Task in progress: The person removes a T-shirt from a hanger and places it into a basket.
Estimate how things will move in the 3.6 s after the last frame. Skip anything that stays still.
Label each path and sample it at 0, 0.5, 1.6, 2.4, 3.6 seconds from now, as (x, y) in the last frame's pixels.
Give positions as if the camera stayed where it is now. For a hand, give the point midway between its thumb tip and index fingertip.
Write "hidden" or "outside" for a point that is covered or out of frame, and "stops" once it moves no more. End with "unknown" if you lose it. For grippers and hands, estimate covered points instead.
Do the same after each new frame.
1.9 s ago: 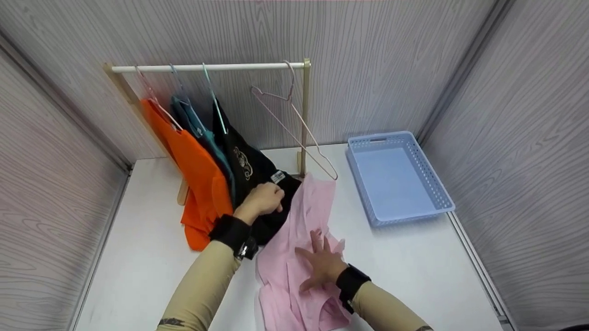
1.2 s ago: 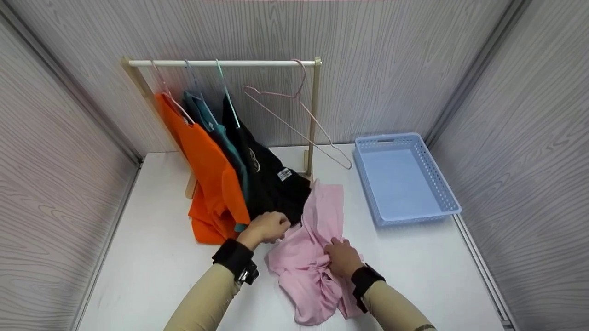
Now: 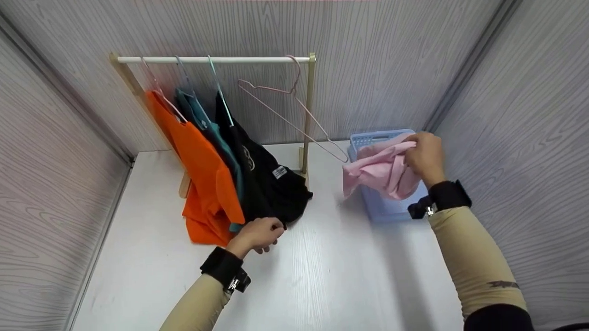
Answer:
pink T-shirt: (383, 169) (398, 169) (390, 181) stops
black T-shirt: (264, 180) (264, 180) (264, 180) (265, 184) (245, 180)
left hand: (280, 226) (277, 229) (271, 207) (237, 149) (194, 131)
right hand: (402, 144) (412, 141) (387, 186) (352, 201) (348, 212)

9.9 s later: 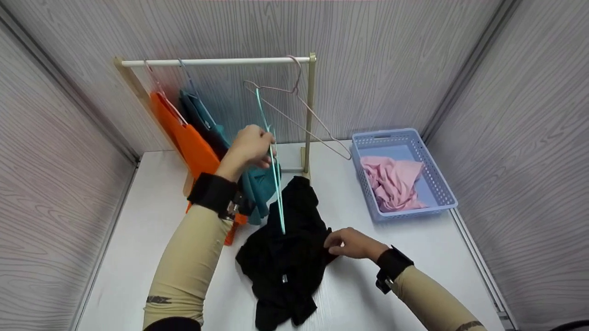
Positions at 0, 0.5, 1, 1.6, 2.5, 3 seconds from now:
black T-shirt: (285, 256) (288, 250) (288, 250) (286, 249) (300, 249) (343, 222)
mint green hanger: (274, 161) (273, 121) (271, 121) (273, 110) stops
left hand: (270, 134) (266, 91) (268, 101) (268, 147) (270, 205) (268, 210)
right hand: (324, 245) (336, 246) (331, 248) (289, 242) (310, 246) (349, 203)

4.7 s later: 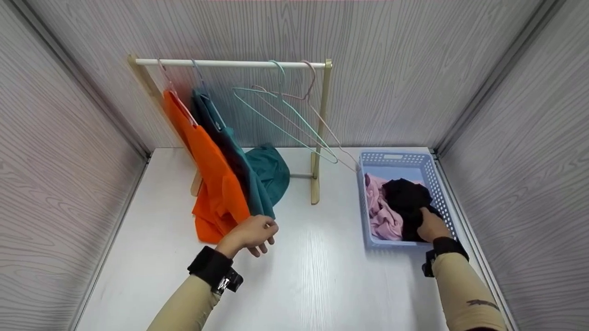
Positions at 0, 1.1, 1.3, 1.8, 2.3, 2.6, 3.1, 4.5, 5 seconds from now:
teal T-shirt: (255, 170) (259, 176) (261, 175) (258, 174) (254, 175) (252, 177) (246, 184) (268, 213) (289, 219)
light blue hanger: (210, 100) (209, 101) (209, 101) (208, 100) (217, 102) (224, 95) (222, 130) (285, 195) (297, 199)

